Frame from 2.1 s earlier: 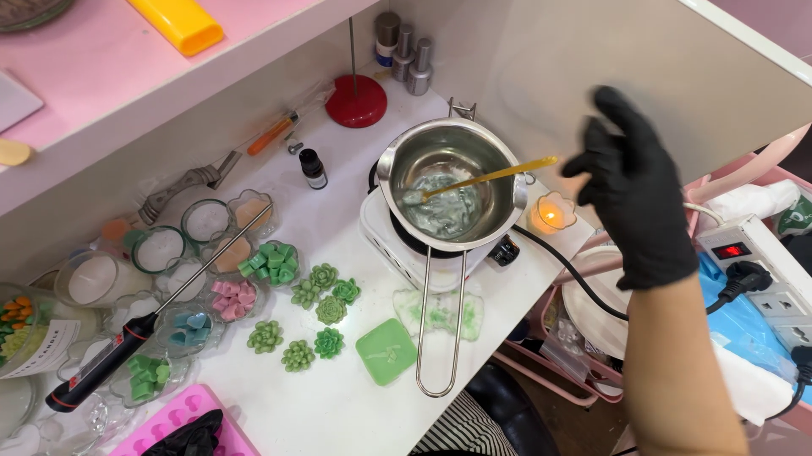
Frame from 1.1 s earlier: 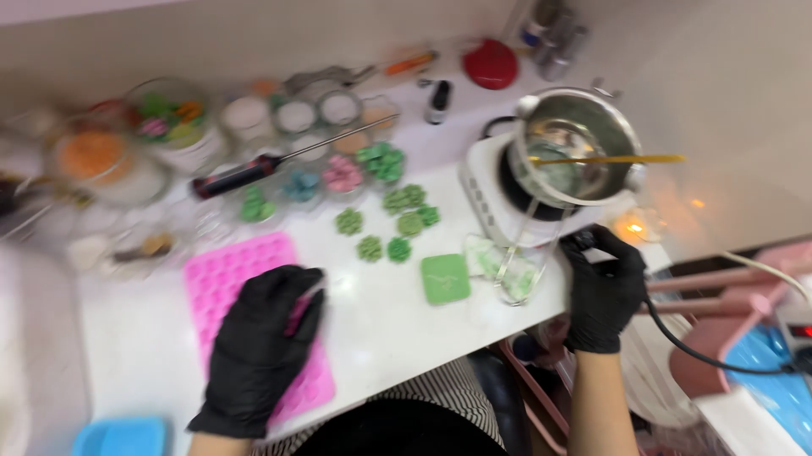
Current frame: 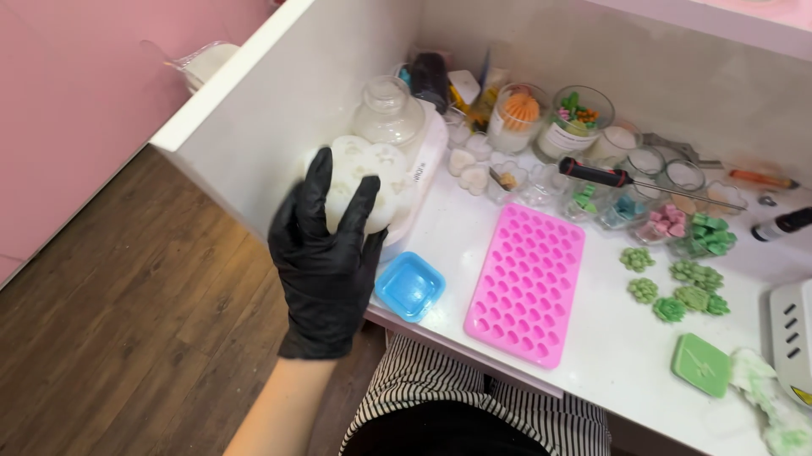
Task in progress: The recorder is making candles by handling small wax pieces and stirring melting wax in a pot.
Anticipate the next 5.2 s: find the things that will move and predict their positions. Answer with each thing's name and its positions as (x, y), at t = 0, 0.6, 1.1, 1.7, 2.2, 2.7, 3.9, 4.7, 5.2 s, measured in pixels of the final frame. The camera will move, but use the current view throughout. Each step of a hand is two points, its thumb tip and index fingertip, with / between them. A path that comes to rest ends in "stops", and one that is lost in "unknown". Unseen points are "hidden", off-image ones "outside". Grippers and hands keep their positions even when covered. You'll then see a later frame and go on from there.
steel melting pot with wire handle: outside outside outside outside outside outside outside (676, 299) (669, 300)
long gold stirring spoon: outside outside outside outside outside outside outside (805, 392) (750, 386)
white multi-cavity flower mold: (359, 181) (472, 267) (487, 309) (447, 285) (457, 280) stops
small round white silicone mold: hidden (332, 219) (332, 219) (348, 198) (675, 344) hidden (661, 361) stops
left hand: (379, 228)/(372, 175) (453, 313)/(465, 287) (413, 287)/(373, 210) (392, 235)/(362, 215) (646, 370)/(661, 349) (758, 350)/(749, 327) (741, 417)/(741, 442) (586, 376)/(593, 368) (582, 370)/(579, 354)

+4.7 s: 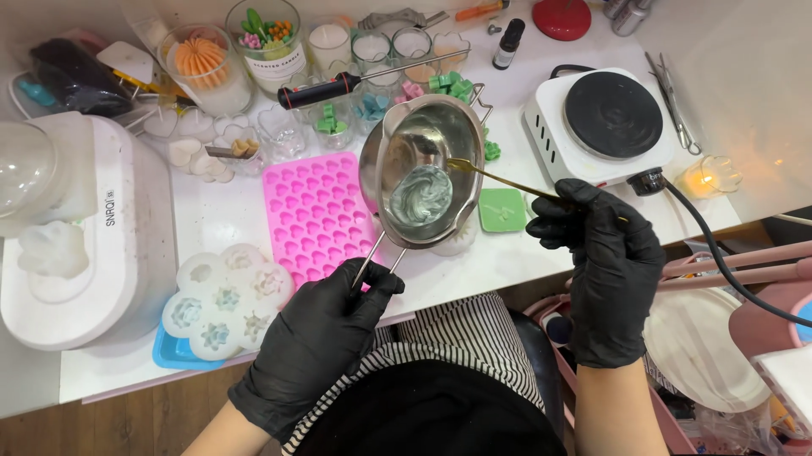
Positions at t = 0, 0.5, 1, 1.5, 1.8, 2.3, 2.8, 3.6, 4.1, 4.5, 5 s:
steel melting pot with wire handle: (425, 171) (425, 176) (427, 173) (438, 171) (441, 168) (453, 171) (473, 181) (464, 173) stops
long gold stirring spoon: (533, 190) (512, 207) (507, 202) (510, 202) (511, 199) (516, 205) (531, 200) (517, 209) (512, 217) (523, 214) (516, 224)
left hand: (384, 295)/(392, 281) (382, 290)/(382, 274) (380, 288)/(374, 268) (383, 290)/(378, 269) (384, 292)/(375, 269) (386, 293)/(375, 284) (377, 303)/(384, 272) (378, 299)/(376, 285) stops
right hand: (598, 206)/(571, 191) (567, 217)/(543, 201) (570, 217)/(545, 201) (573, 218)/(547, 202) (572, 219)/(548, 200) (571, 223)/(546, 204) (574, 211)/(554, 195) (565, 210)/(540, 198) (560, 215)/(534, 202) (574, 222)/(551, 207) (572, 234)/(548, 219)

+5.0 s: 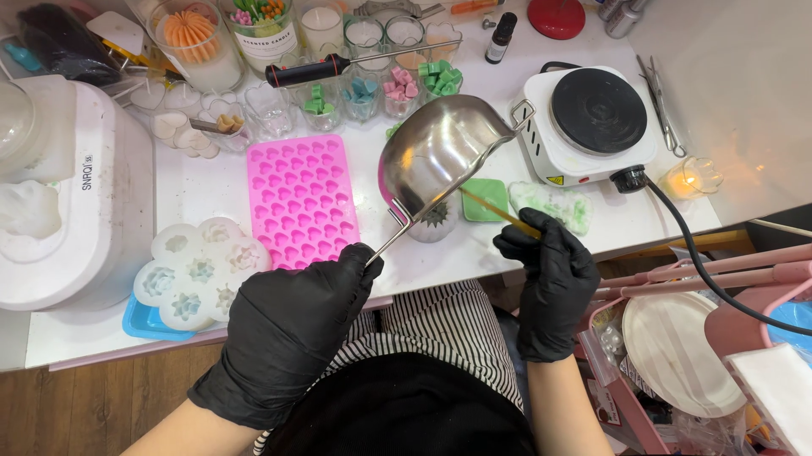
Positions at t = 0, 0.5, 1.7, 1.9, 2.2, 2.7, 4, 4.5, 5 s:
long gold stirring spoon: (496, 212) (431, 246) (464, 244) (458, 245) (454, 246) (452, 254) (456, 245) (457, 251) (446, 255)
right hand: (554, 228)/(532, 214) (462, 302)/(463, 267) (492, 290)/(488, 264) (486, 293)/(482, 266) (488, 292)/(480, 264) (489, 299)/(484, 271) (474, 298)/(472, 268) (476, 303)/(474, 272) (475, 311)/(472, 277)

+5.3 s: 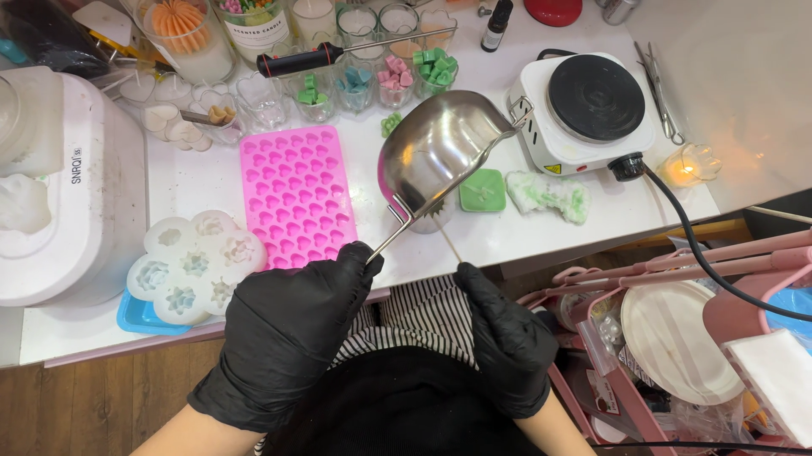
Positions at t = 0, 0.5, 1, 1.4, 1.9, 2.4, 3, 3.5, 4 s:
long gold stirring spoon: (453, 248) (519, 149) (484, 200) (491, 188) (441, 242) (455, 246) (460, 243) (456, 243) (507, 202)
right hand: (480, 299)/(478, 271) (570, 204)/(570, 181) (519, 214)/(510, 196) (524, 210)/(518, 192) (475, 282)/(465, 260) (473, 301)/(462, 270) (473, 304)/(465, 271) (471, 299)/(466, 268) (548, 237)/(535, 216)

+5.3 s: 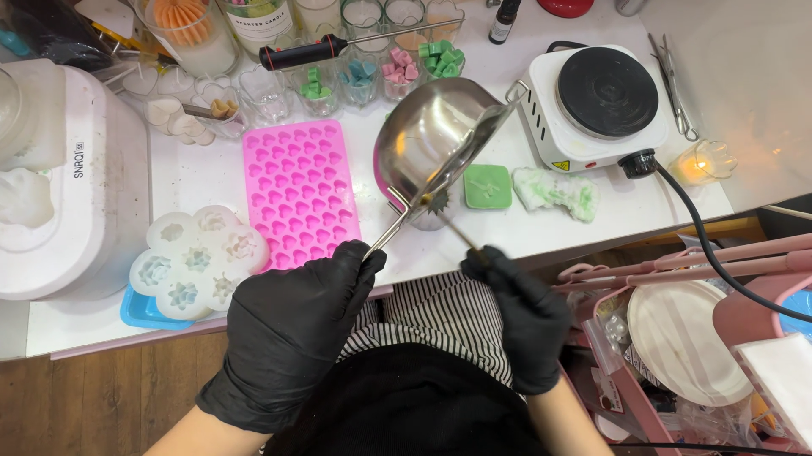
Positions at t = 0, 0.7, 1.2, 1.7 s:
steel melting pot with wire handle: (440, 142) (416, 131) (405, 132) (407, 140)
long gold stirring spoon: (464, 239) (469, 238) (474, 240) (502, 205)
left hand: (375, 270)/(354, 273) (366, 267)/(353, 247) stops
right hand: (492, 278)/(491, 250) (492, 289)/(496, 262) (495, 288)/(497, 261) (550, 230)/(537, 214)

